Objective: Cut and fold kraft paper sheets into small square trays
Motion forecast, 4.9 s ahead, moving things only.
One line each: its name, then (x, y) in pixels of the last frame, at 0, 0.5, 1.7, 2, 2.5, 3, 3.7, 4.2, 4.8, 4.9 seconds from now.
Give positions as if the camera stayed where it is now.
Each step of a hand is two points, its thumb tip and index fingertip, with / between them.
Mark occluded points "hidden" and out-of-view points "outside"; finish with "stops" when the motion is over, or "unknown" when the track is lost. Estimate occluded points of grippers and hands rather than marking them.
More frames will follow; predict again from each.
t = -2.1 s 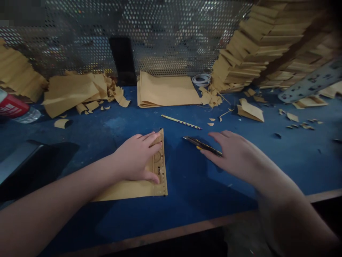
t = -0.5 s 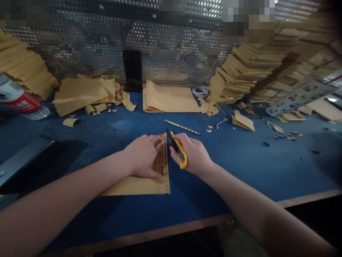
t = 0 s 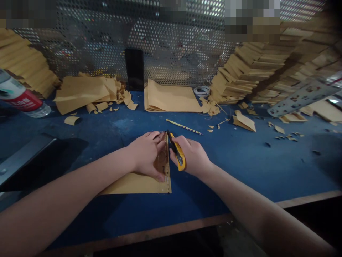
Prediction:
yellow and black utility knife: (177, 151) (173, 155) (175, 176) (177, 189) (179, 209) (183, 232) (188, 256) (207, 256) (197, 150) (199, 148)
left hand: (165, 182)/(168, 142) (163, 179)/(166, 141) (162, 174)/(168, 136) (165, 176)/(168, 136) unknown
right hand: (173, 150)/(173, 144) (171, 154)/(172, 153) (174, 172)/(169, 164) (173, 183)/(170, 175) (176, 201)/(172, 192) (181, 223)/(176, 213) (193, 252)/(182, 246) (201, 244)/(194, 233) (204, 152)/(196, 143) (206, 147)/(199, 142)

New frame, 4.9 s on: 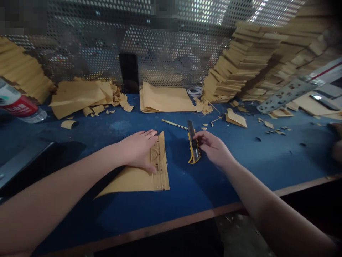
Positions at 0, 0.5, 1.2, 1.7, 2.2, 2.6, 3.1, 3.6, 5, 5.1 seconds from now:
yellow and black utility knife: (193, 144) (188, 135) (191, 137) (193, 139) stops
clear plastic ruler: (157, 162) (168, 176) (169, 172) (156, 178) (157, 178) (158, 177) (157, 179) (157, 178) (157, 170) (157, 170)
kraft paper sheet: (139, 176) (142, 174) (143, 173) (141, 173) (142, 173) (142, 172) (138, 176) (137, 173) (139, 153) (139, 153)
thin kraft paper strip: hidden hidden hidden hidden (167, 127) (166, 117) (173, 112) (199, 100) (168, 139) (169, 137)
left hand: (156, 176)/(159, 135) (163, 160)/(159, 140) (158, 156)/(160, 143) (156, 161)/(159, 145) (156, 159)/(160, 143) (159, 151)/(164, 138) (158, 145)/(163, 140) (158, 143)/(160, 138) (151, 126)/(149, 118) (151, 127)/(149, 119)
right hand: (200, 144)/(194, 139) (189, 139)/(188, 138) (171, 141)/(161, 142) (167, 158)/(164, 158) (165, 120)/(166, 121) (165, 103)/(166, 104) (174, 94)/(177, 96) (198, 92)/(200, 92) (173, 146)/(174, 150) (174, 142)/(175, 146)

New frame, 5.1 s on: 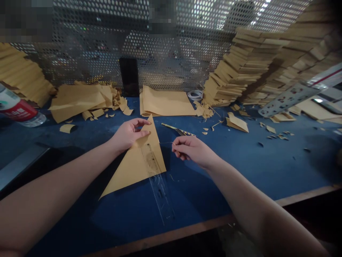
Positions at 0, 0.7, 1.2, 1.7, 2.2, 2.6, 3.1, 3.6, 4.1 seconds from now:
clear plastic ruler: (156, 177) (157, 181) (156, 183) stops
kraft paper sheet: (138, 160) (140, 162) (138, 164) (139, 168) stops
thin kraft paper strip: (169, 143) (175, 134) (178, 146) (182, 158) hidden hidden hidden hidden hidden
left hand: (151, 132)/(149, 124) (152, 133)/(151, 125) (155, 136)/(154, 127) (158, 145)/(157, 138) (157, 145)/(158, 138) (157, 146)/(158, 138) (157, 146)/(158, 138) (158, 147)/(160, 139) (159, 148)/(160, 140)
right hand: (174, 148)/(175, 152) (186, 129)/(176, 129) (156, 142)/(160, 146) (160, 146)/(164, 149) (165, 141)/(168, 145) (160, 140)/(162, 144) (163, 139)/(164, 142) (162, 141)/(163, 143) (163, 143)/(162, 145)

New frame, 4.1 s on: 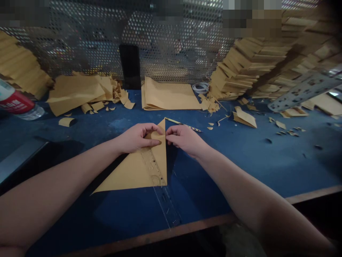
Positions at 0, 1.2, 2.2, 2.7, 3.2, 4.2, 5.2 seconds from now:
clear plastic ruler: (158, 181) (159, 182) (168, 177) (196, 174) (160, 155) (162, 158) (162, 152)
kraft paper sheet: (141, 166) (139, 166) (150, 157) (135, 154) (131, 162) (132, 168) (132, 168)
thin kraft paper strip: hidden hidden (222, 204) (271, 218) (205, 158) hidden hidden
left hand: (161, 143)/(163, 135) (160, 142)/(164, 125) (133, 164)/(141, 151) (118, 147)/(113, 125) (111, 158)/(101, 129) (163, 157)/(157, 136) (163, 160)/(159, 129)
right hand: (166, 138)/(165, 140) (166, 137)/(166, 140) (175, 256)/(167, 197) (219, 226)/(223, 216) (166, 181)/(159, 166) unknown

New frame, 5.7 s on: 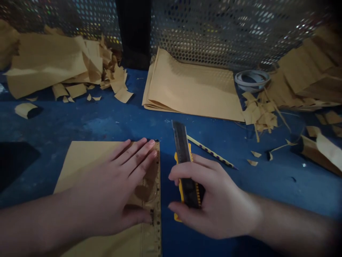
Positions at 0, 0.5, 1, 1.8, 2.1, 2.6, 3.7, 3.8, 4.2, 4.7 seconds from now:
yellow and black utility knife: (185, 171) (187, 172) (190, 169) (182, 176) (182, 175) (183, 172) (185, 181) (180, 189) (196, 205) (189, 202)
right hand: (176, 198)/(172, 181) (179, 199)/(170, 182) (181, 186)/(175, 171) (179, 201)/(167, 188) (178, 200)/(166, 187) (178, 199)/(168, 186) outside/(172, 175) outside/(168, 182) (168, 220)/(181, 188) (165, 216)/(177, 190)

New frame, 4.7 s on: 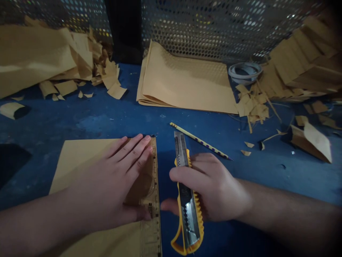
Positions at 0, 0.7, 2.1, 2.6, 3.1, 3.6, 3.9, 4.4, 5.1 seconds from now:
yellow and black utility knife: (186, 193) (185, 189) (175, 193) (165, 192) (164, 198) (165, 217) (168, 233) outside (195, 255)
left hand: (151, 214)/(155, 148) (152, 218)/(154, 147) (153, 216)/(154, 147) (153, 216)/(154, 146) (151, 215)/(152, 146) (151, 213)/(152, 147) (152, 218)/(152, 147) (151, 223)/(151, 148) (144, 226)/(151, 150)
right hand: (163, 208)/(174, 182) (161, 193)/(171, 176) (159, 173)/(157, 165) (158, 175)/(152, 164) (157, 186)/(151, 177) (155, 203)/(151, 192) (160, 215)/(150, 207) (163, 237)/(153, 233) (171, 220)/(165, 212)

